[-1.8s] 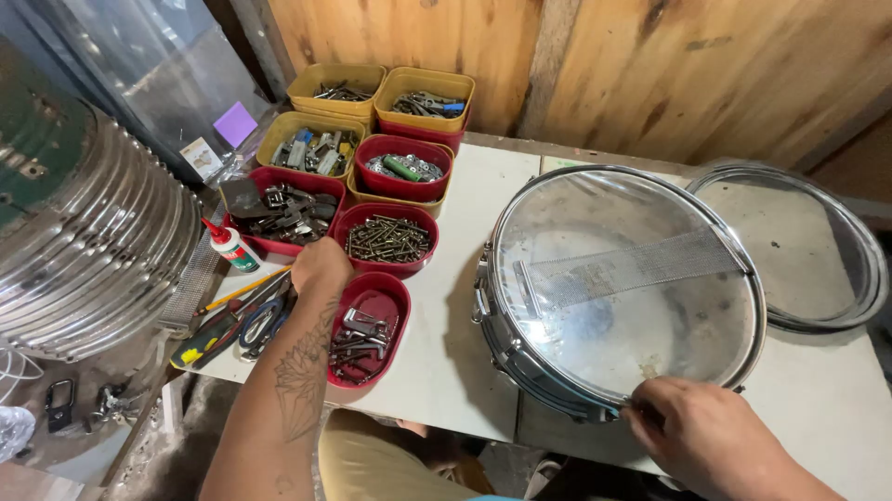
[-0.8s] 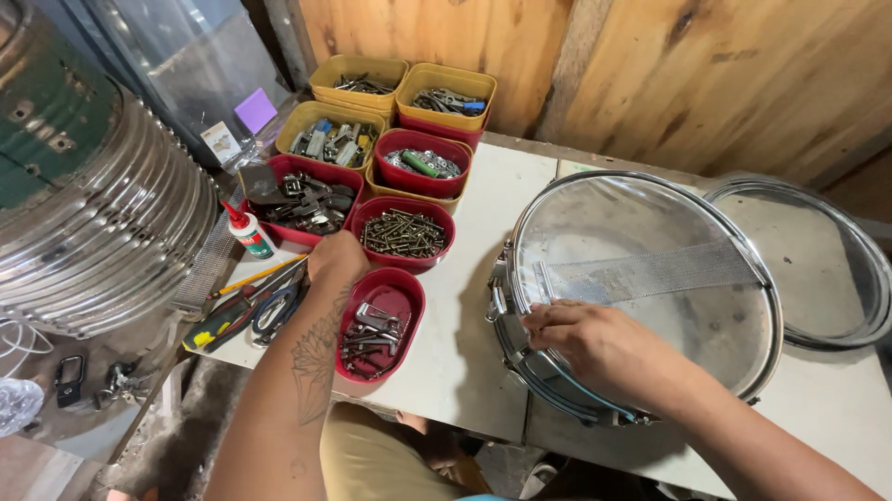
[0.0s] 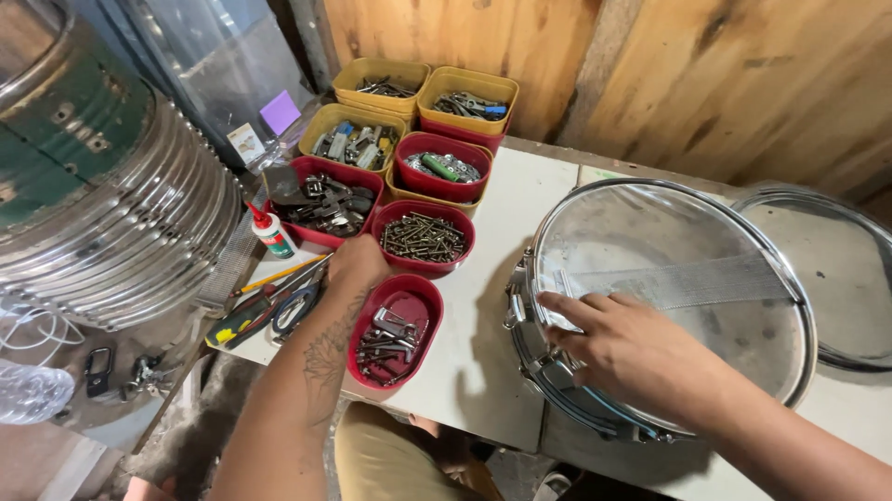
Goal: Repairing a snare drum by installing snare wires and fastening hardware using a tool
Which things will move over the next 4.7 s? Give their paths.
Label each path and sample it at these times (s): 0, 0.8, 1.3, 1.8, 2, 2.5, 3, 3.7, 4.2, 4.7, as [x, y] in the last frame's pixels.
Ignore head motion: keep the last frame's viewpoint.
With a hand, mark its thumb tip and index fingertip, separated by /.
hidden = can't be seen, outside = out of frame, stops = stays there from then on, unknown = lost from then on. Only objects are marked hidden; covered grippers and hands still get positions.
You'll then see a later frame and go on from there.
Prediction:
long metal drum tuning wrench: hidden [359, 257] [503, 358] [495, 339] [495, 351] [498, 347] [540, 297] [637, 408] [502, 347] [618, 291]
left hand: [394, 275]/[372, 262] [347, 240]/[348, 234] [460, 362]/[460, 349] [453, 340]/[451, 325] [451, 351]/[449, 338] [458, 357]/[450, 340] [532, 266]/[525, 243] [697, 463]/[673, 443] [465, 347]/[448, 338] [650, 290]/[618, 307]
right hand: [577, 387]/[546, 334] [718, 407]/[718, 388] [657, 372]/[661, 360] [650, 377]/[657, 361] [654, 377]/[659, 365] [651, 380]/[657, 364] [653, 381]/[657, 368] [683, 449]/[669, 420] [658, 429]/[662, 421] [649, 429]/[663, 424]

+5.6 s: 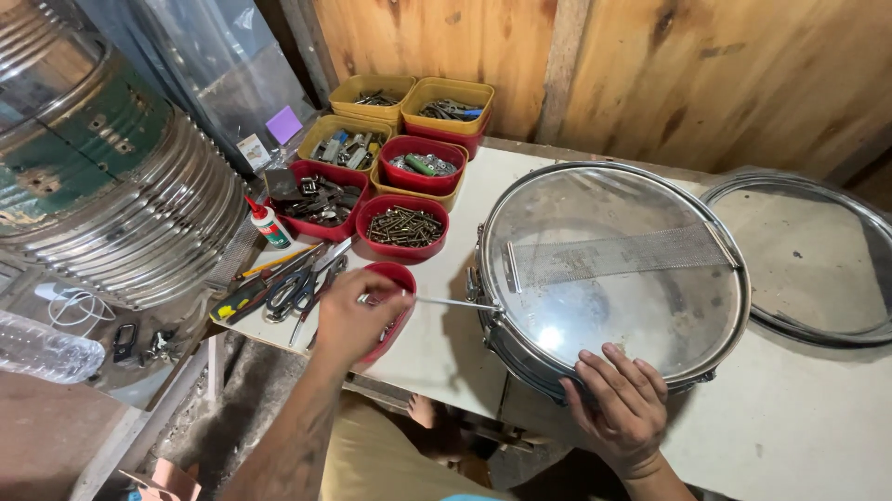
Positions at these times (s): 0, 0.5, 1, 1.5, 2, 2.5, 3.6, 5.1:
long metal drum tuning wrench: [440, 302] [444, 308] [448, 315] [452, 322] hidden hidden hidden hidden
left hand: [411, 300]/[393, 293] [523, 239]/[529, 245] [564, 396]/[553, 381] [421, 333]/[414, 314] [435, 324]/[453, 307] [515, 430]/[507, 416] [397, 387]/[391, 386] [386, 388]/[382, 381]

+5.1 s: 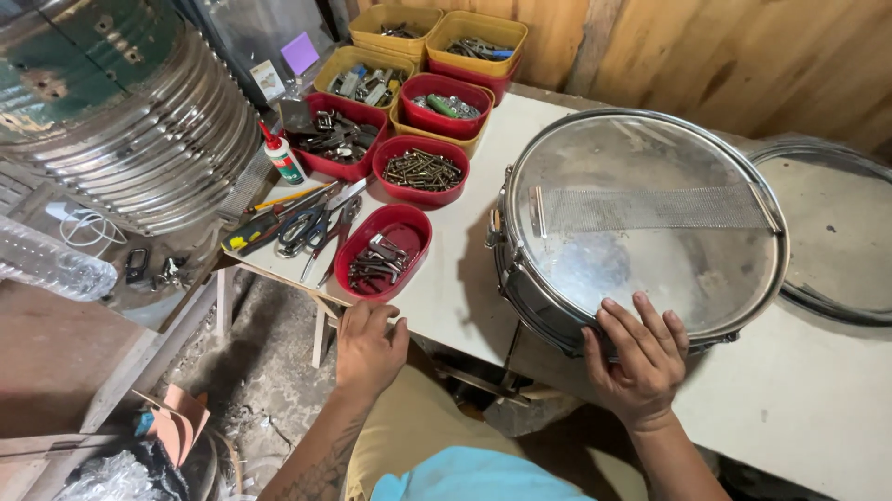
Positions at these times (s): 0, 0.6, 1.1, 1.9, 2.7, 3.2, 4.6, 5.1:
left hand: [400, 320]/[396, 313] [378, 317]/[375, 309] [375, 318]/[371, 311] [372, 319]/[367, 311] [358, 327]/[353, 318] [362, 327]/[358, 319] outside [307, 425]/[301, 427]

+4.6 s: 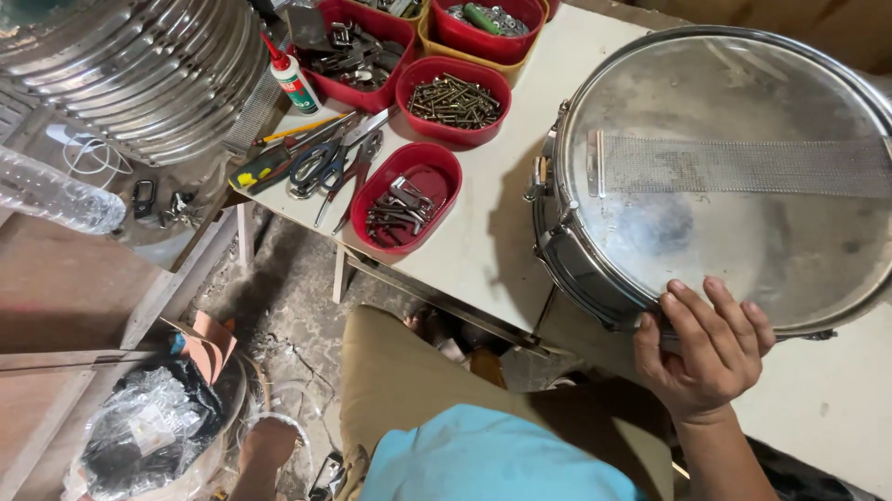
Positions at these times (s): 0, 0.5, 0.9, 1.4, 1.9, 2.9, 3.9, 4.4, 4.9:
steel tension rod: [569, 218] [569, 218] [569, 218] [569, 218] [569, 218] [569, 218] [569, 218] [569, 218] [583, 245]
left hand: [276, 442]/[280, 443] [326, 374]/[320, 374] [317, 390]/[312, 396] [325, 374]/[317, 374] [313, 394]/[315, 383] [384, 327]/[386, 311] unknown

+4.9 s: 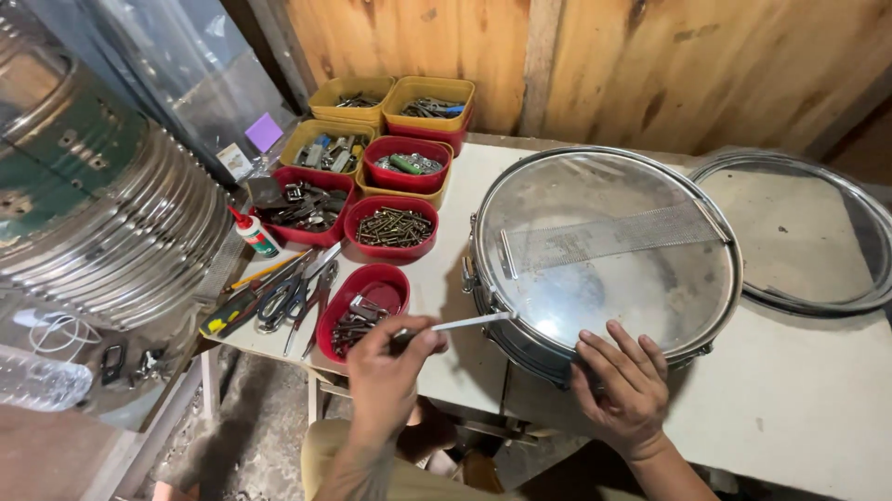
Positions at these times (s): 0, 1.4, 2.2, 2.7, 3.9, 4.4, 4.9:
chrome snare drum with clear head: [605, 267] [605, 267] [605, 267] [605, 267] [605, 267] [604, 273] [575, 262]
long metal drum tuning wrench: [459, 324] [472, 256] [559, 353] [477, 341] [401, 319] [461, 291] [498, 378]
steel tension rod: [509, 320] [491, 304] [508, 313] [511, 315] [504, 326] [504, 326] hidden
steel tension rod: hidden hidden hidden hidden [534, 274] [650, 412] [701, 325]
left hand: [434, 334]/[428, 322] [461, 232]/[457, 253] [606, 381]/[582, 372] [449, 375]/[447, 350] [427, 319]/[420, 318] [475, 308]/[471, 272] [518, 388]/[504, 344]
right hand: [578, 360]/[578, 346] [585, 370]/[586, 355] [603, 379]/[603, 358] [591, 373]/[600, 359] [520, 279]/[524, 270] [650, 420]/[646, 412] [719, 310]/[707, 313]

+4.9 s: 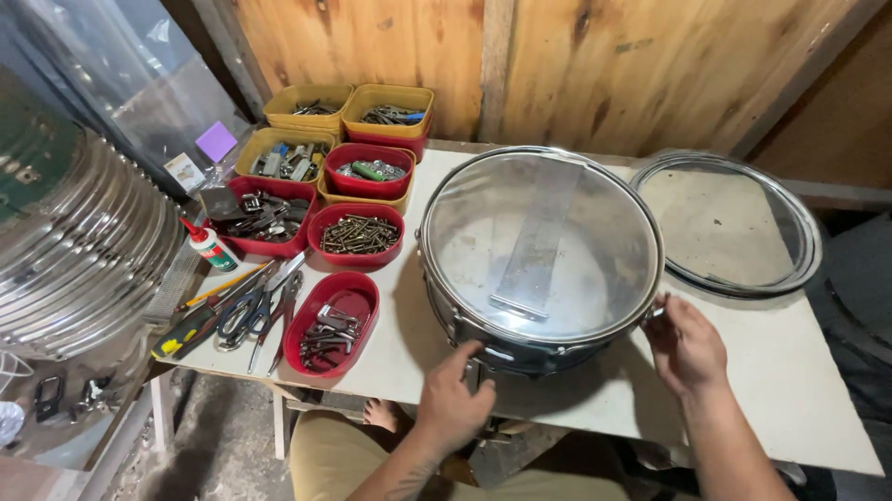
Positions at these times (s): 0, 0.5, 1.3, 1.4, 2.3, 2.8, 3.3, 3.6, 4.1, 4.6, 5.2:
long metal drum tuning wrench: [472, 374] [470, 398] [429, 381] [425, 380] [481, 364] [442, 352] [478, 245] [504, 328] [441, 345] [525, 261] [457, 358]
steel tension rod: [655, 312] [520, 325] [475, 326] [477, 328] [485, 328] [486, 327] [481, 327] [479, 327] [487, 329] stops
left hand: [492, 382]/[476, 341] [483, 401]/[481, 370] [435, 378]/[446, 361] [436, 377]/[440, 360] [480, 401]/[468, 417] [414, 381]/[404, 372] [486, 252]/[474, 216] [616, 352]/[579, 336] [405, 366]/[390, 359] [549, 267]/[524, 249] [433, 398]/[420, 377]
right hand: [669, 297]/[660, 300] [518, 334]/[507, 317] [486, 337]/[476, 309] [496, 332]/[490, 308] [506, 327]/[492, 314] [512, 345]/[515, 328] [525, 348]/[520, 333] [529, 354]/[524, 337] [511, 358]/[522, 335] [518, 361]/[525, 338] [518, 363]/[525, 339]

